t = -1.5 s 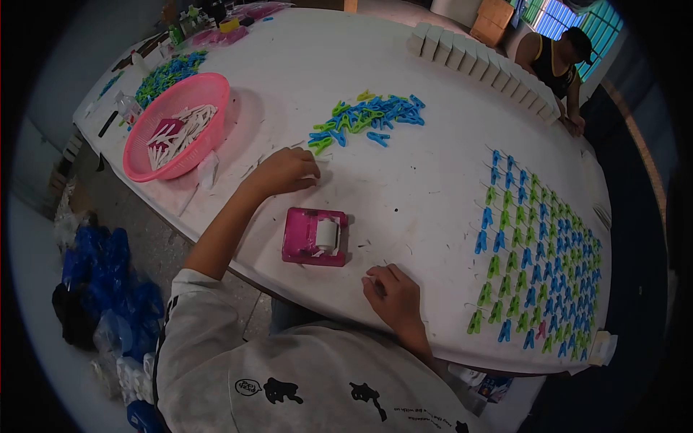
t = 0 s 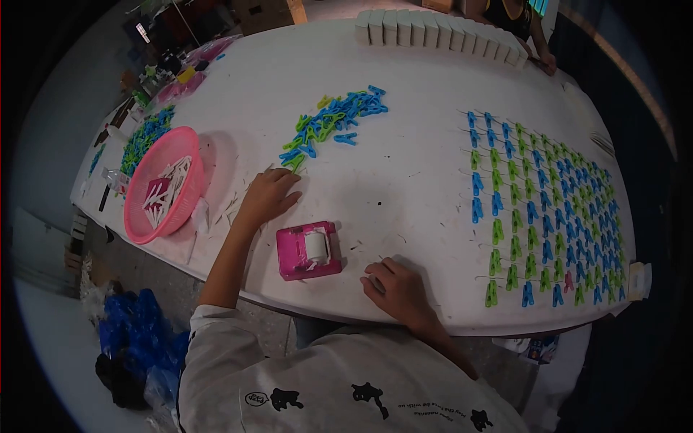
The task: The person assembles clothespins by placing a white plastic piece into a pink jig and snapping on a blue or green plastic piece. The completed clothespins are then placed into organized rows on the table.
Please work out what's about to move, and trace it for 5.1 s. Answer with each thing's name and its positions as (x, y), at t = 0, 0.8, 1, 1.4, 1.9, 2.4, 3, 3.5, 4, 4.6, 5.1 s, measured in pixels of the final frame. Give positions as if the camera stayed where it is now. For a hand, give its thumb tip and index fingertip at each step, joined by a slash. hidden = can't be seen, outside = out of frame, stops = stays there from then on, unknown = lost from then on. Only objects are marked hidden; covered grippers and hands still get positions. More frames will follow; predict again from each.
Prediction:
small pile of blue and green clothespins: (334, 121) (338, 115) (339, 113) (344, 108) (342, 105) (337, 105) (254, 133) stops
left hand: (297, 192)/(296, 179) (295, 160)/(301, 134) (307, 150)/(310, 124) (312, 134)/(313, 115) (317, 114)/(314, 82) (374, 113)/(372, 100) (335, 127)/(340, 108) (303, 136)/(315, 132) (193, 235)/(183, 225) (133, 304)/(128, 303) (277, 428)/(274, 427)
right hand: (366, 281)/(373, 275) (365, 279)/(370, 274) (365, 279)/(371, 274) (366, 277)/(372, 272) (365, 275)/(370, 270) (370, 267)/(376, 262) (370, 265)/(375, 261) (370, 265)/(375, 262) (363, 237)/(369, 234) (312, 135)/(319, 132) (364, 281)/(369, 277)

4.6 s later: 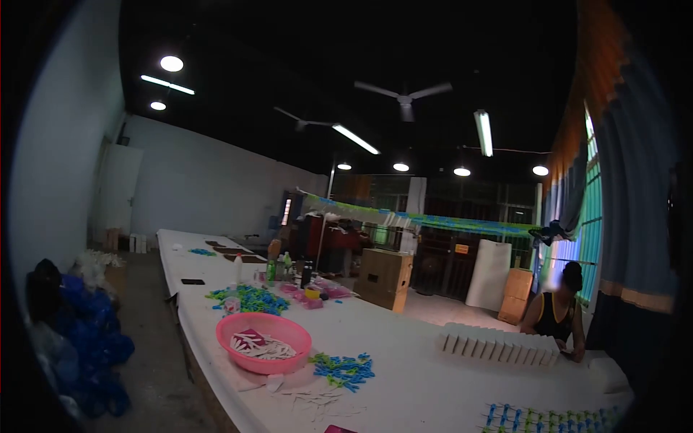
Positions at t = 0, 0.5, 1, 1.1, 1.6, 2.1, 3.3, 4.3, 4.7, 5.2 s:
pink glue roller jig: (340, 430) (340, 430) (340, 430) (340, 430) (340, 430) (340, 430) outside (324, 429) (324, 429) (330, 427)
flat white strip: hidden hidden hidden hidden hidden hidden hidden (354, 406) (354, 413) (373, 410)
right hand: (402, 380)/(406, 380) outside outside outside outside outside outside (355, 421)/(364, 410) (364, 421)/(367, 418) (378, 415)/(379, 414)

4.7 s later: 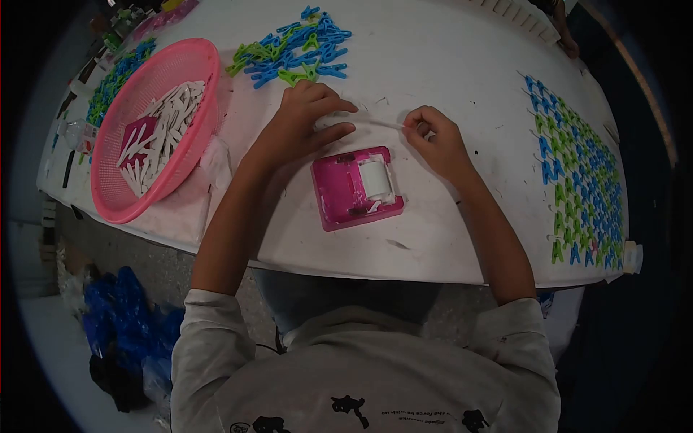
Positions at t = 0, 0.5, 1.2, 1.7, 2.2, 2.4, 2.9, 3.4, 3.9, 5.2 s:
pink glue roller jig: (357, 188) (368, 184) (369, 157) stops
flat white strip: (377, 122) (411, 106) (399, 136) (428, 115) (401, 129) (393, 129) (386, 126) (380, 127) (379, 134) (392, 140)
left hand: (343, 137)/(352, 110) (339, 220)/(388, 141) (379, 146)/(394, 118) (354, 202)/(396, 110) (375, 159)/(392, 92) (382, 142)/(396, 111) (380, 132)/(391, 111) (375, 133)/(387, 113) (370, 138)/(376, 126) (377, 143)/(378, 135)
right hand: (404, 132)/(403, 123) (426, 116)/(423, 112) (408, 141)/(408, 132) (421, 129)/(427, 118) (402, 138)/(413, 123) (397, 143)/(402, 130) (394, 142)/(395, 129) (395, 143)/(392, 129) (403, 147)/(395, 133) (425, 147)/(409, 133)

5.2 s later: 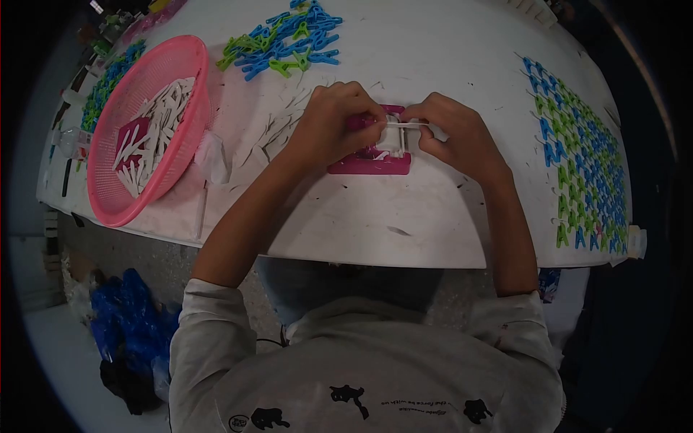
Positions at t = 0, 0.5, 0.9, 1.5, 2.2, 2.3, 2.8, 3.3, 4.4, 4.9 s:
flat white strip: (390, 124) (388, 124) (390, 124) (372, 96) (315, 60) (311, 60) (339, 77) (348, 84) (364, 100) (364, 97)
blue clothespin: hidden hidden hidden hidden (357, 52) (390, 67) (431, 86) (402, 98) (385, 105) (385, 102)
left hand: (374, 128)/(375, 119) (380, 129)/(379, 122) (380, 127)/(381, 116) (362, 102)/(359, 94) (307, 67)/(313, 67) (305, 66)/(311, 67) (328, 81)/(331, 72) (336, 85)/(340, 78) (351, 103)/(355, 90) (351, 102)/(355, 90)
right hand: (424, 130)/(407, 117) (411, 116)/(408, 78) (401, 116)/(400, 83) (419, 104)/(428, 66) (360, 66)/(366, 55) (392, 78)/(399, 70) (428, 89)/(437, 89) (409, 106)/(402, 86) (391, 117)/(384, 94) (390, 116)/(384, 92)

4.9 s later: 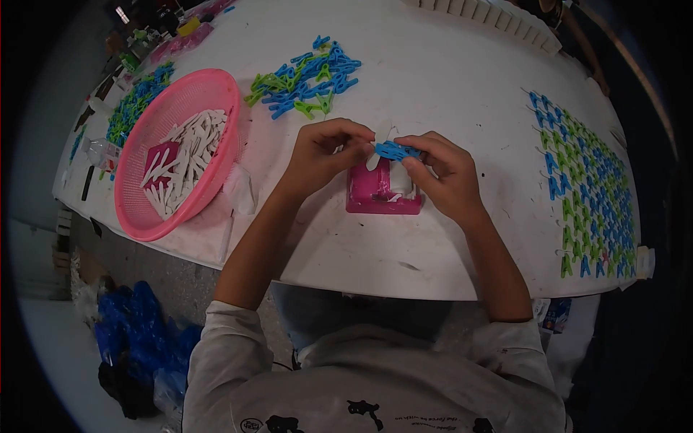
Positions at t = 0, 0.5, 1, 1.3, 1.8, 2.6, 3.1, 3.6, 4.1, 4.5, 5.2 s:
flat white strip: (379, 145) (378, 145) (427, 123) (452, 118) (446, 117) (408, 155) (398, 163) (397, 170) (399, 177) (403, 179) (418, 180)
blue clothespin: (397, 150) (398, 150) (433, 130) (457, 124) (449, 120) (426, 157) (414, 164) (414, 169) (417, 173) (420, 175) (434, 175)
left hand: (367, 149)/(371, 139) (368, 148)/(372, 137) (363, 145)/(363, 130) (362, 145)/(362, 129) (375, 170)/(372, 144) (368, 162)/(364, 151) stops
right hand: (401, 163)/(396, 141) (400, 163)/(396, 142) (423, 143)/(422, 132) (462, 125)/(450, 123) (450, 121)/(443, 123) (410, 164)/(413, 151) (402, 171)/(401, 155) (403, 175)/(400, 162) (410, 179)/(402, 167) (414, 184)/(407, 170) (431, 185)/(427, 172)

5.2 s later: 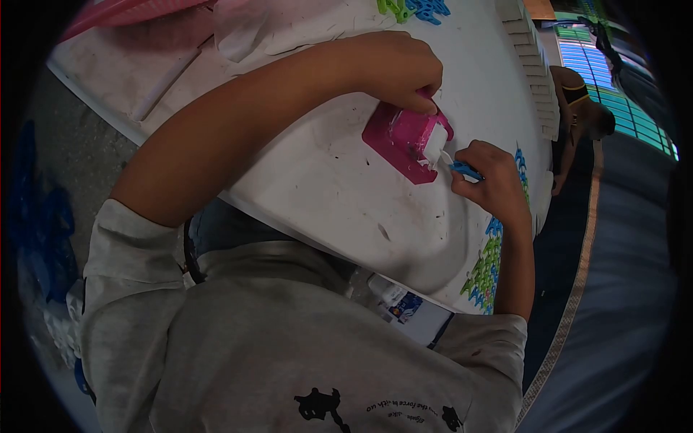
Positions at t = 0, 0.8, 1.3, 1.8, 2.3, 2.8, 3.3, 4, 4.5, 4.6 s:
pink glue roller jig: (407, 136) (410, 135) (420, 137) (423, 140) (421, 139) (421, 140) (423, 142) (416, 143) stops
flat white strip: (447, 160) (481, 155) (508, 173) (519, 182) (509, 168) (506, 167) (507, 165) (478, 242) (476, 249) (477, 249)
blue clothespin: (467, 170) (498, 168) (509, 178) (521, 193) (510, 187) (507, 186) (508, 184) (474, 258) stops
left hand: (425, 108)/(415, 92) (424, 110)/(418, 94) (427, 107)/(427, 95) stops
right hand: (457, 175)/(462, 162) (485, 173)/(488, 160) (505, 179)/(502, 166) (507, 190)/(537, 186) (494, 183)/(523, 190) (491, 181)/(517, 190) (494, 180)/(516, 188) (470, 257)/(478, 259) (471, 261)/(476, 266) (468, 265)/(473, 269)

